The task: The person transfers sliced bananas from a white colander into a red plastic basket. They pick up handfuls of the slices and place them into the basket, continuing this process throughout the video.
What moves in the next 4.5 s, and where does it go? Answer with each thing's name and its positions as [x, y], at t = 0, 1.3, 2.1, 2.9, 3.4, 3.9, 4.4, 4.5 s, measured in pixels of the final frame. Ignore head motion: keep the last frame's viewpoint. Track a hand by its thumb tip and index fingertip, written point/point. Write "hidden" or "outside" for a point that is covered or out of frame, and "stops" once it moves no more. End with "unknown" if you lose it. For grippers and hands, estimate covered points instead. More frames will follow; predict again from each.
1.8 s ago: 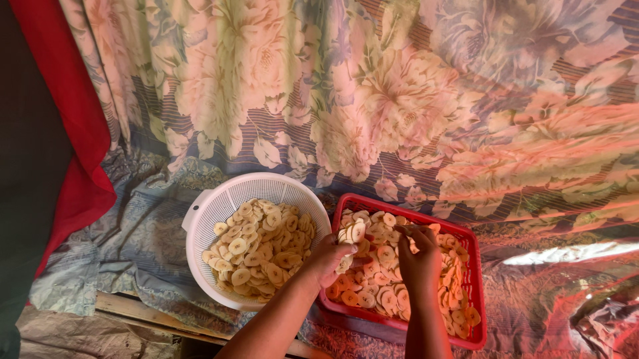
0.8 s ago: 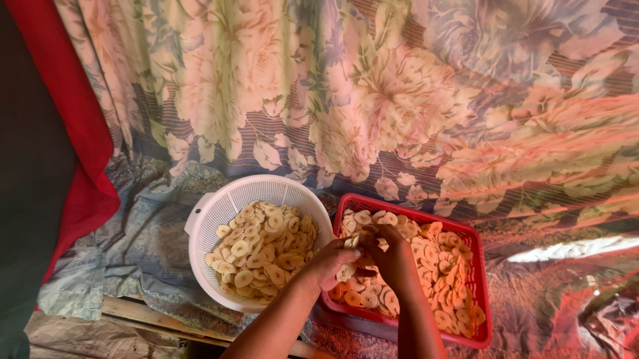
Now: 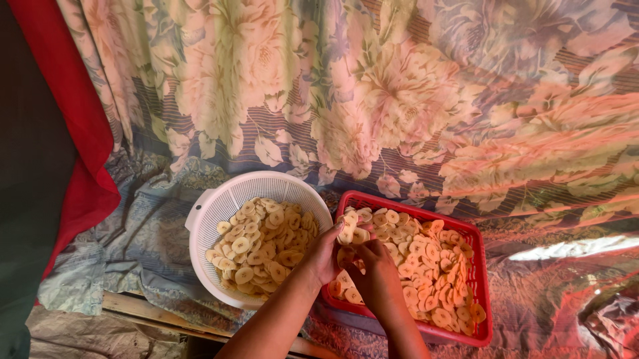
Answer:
handful of banana slices: [350, 231] [346, 226] [339, 222] [346, 226] [348, 227] [349, 227] [352, 233] [353, 234]
left hand: [341, 219]/[364, 222] [334, 217]/[357, 211] [324, 217]/[343, 202] [341, 224]/[356, 211] [355, 235]/[357, 219] [361, 237]/[362, 223] [344, 223]/[363, 219] [345, 225]/[364, 220]
right hand: [348, 266]/[352, 252] [342, 258]/[352, 252] [361, 249]/[363, 247] [369, 237]/[367, 230] [370, 241]/[370, 234] [382, 224]/[383, 217] [387, 230]/[388, 222] [363, 243]/[363, 229]

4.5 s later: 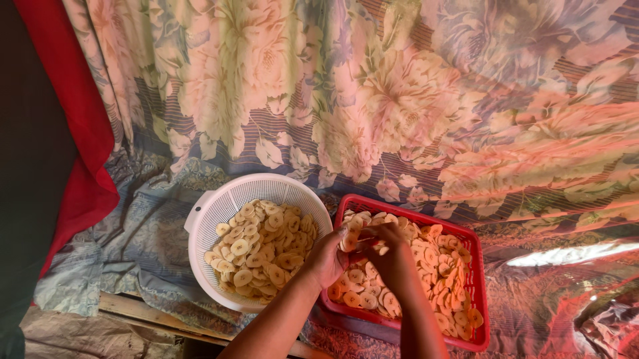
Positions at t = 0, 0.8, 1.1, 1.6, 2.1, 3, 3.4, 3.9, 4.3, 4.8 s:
left hand: [344, 227]/[362, 222] [353, 234]/[363, 222] [349, 232]/[360, 222] [357, 252]/[364, 229] [344, 231]/[354, 215] [343, 231]/[350, 214] [348, 232]/[351, 217] [352, 232]/[360, 219] [342, 228]/[361, 222] [344, 230]/[363, 225]
right hand: [361, 245]/[361, 231] [363, 245]/[368, 230] [362, 248]/[367, 245] [373, 245]/[376, 232] [424, 250]/[429, 240] [354, 246]/[356, 233] [392, 223]/[387, 223] [373, 234]/[374, 233] [373, 238]/[377, 225] [373, 257]/[377, 254]

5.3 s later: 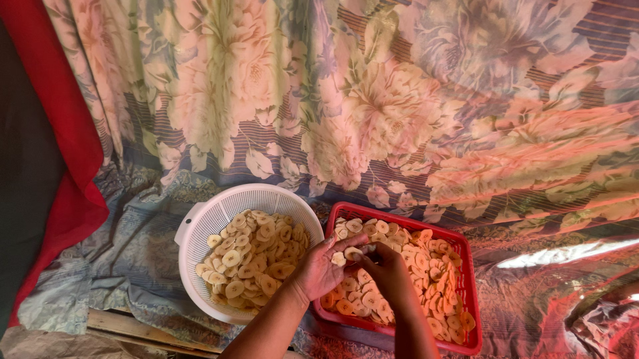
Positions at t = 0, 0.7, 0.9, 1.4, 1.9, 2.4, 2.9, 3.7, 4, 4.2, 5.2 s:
handful of banana slices: hidden hidden hidden hidden hidden hidden [327, 225] [351, 231] stops
left hand: [331, 234]/[363, 237] [330, 234]/[363, 230] [325, 223]/[359, 221] [340, 205]/[372, 203] [275, 215]/[287, 202] [259, 211]/[269, 205] [328, 227]/[332, 218] [352, 246]/[358, 224] [349, 247]/[358, 222] [346, 247]/[357, 222] [351, 238]/[354, 222]
right hand: [359, 256]/[357, 253] [352, 260]/[353, 252] [375, 243]/[373, 242] [356, 237]/[356, 228] [383, 234]/[385, 226] [376, 240]/[375, 232] [340, 244]/[345, 230] [362, 251]/[366, 237] [357, 249]/[360, 237] [356, 252]/[359, 246] [386, 264]/[384, 256]

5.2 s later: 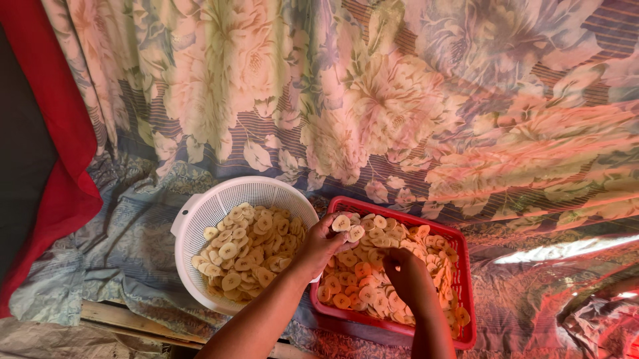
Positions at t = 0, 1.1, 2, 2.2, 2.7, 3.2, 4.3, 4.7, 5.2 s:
handful of banana slices: [347, 227] [346, 234] [378, 229] [382, 239] hidden hidden hidden hidden hidden
handful of banana slices: hidden hidden hidden hidden hidden hidden [342, 217] [347, 224] [346, 230]
left hand: [348, 233]/[352, 216] [354, 242]/[358, 226] [380, 223]/[388, 227] [384, 227]/[384, 219] [355, 226]/[341, 214] [237, 245]/[237, 218] [326, 213]/[343, 208] [329, 219]/[352, 220] [334, 221]/[352, 215]
right hand: [383, 259]/[381, 250] [372, 254]/[373, 250] [417, 244]/[419, 247] [405, 258]/[414, 245] [400, 248]/[399, 242] [398, 249]/[400, 246] [358, 239]/[361, 227] [340, 244]/[343, 227] [374, 254]/[371, 242]

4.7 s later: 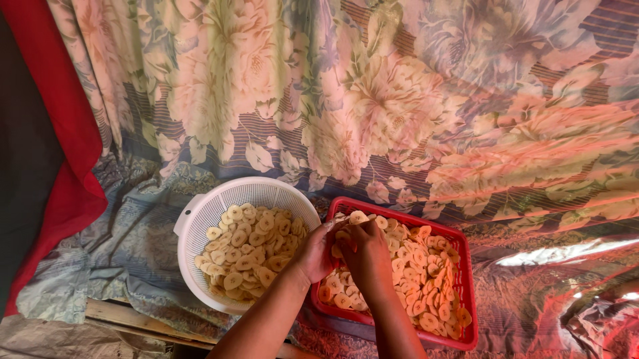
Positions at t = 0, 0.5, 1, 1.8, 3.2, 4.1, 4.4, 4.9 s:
left hand: [330, 220]/[353, 221] [335, 222]/[353, 216] [326, 219]/[345, 218] [320, 216]/[343, 211] [351, 237]/[348, 212] [333, 223]/[345, 212] [333, 225]/[344, 211] [337, 233]/[345, 211]
right hand: [341, 245]/[344, 228] [375, 255]/[371, 243] [334, 249]/[345, 239] [343, 245]/[349, 234] [362, 239]/[366, 229] [343, 247]/[352, 239] [358, 248]/[360, 242] [350, 239]/[359, 226]

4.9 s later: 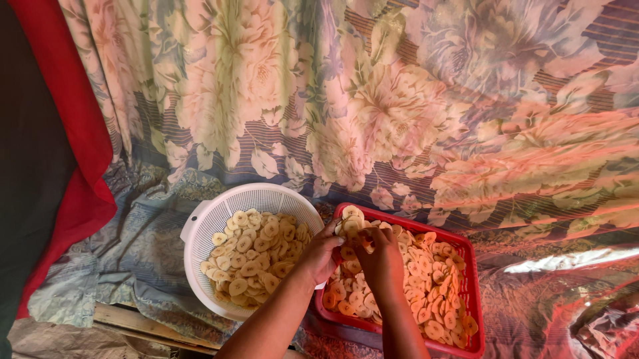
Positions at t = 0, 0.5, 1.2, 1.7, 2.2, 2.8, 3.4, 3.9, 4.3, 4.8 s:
right hand: [356, 245]/[365, 233] [390, 244]/[395, 244] [395, 240]/[401, 233] [366, 246]/[372, 238] [360, 259]/[366, 251] [378, 246]/[383, 238] [383, 260]/[383, 253] [366, 236]/[373, 231] [376, 241]/[380, 226] [390, 240]/[394, 245]

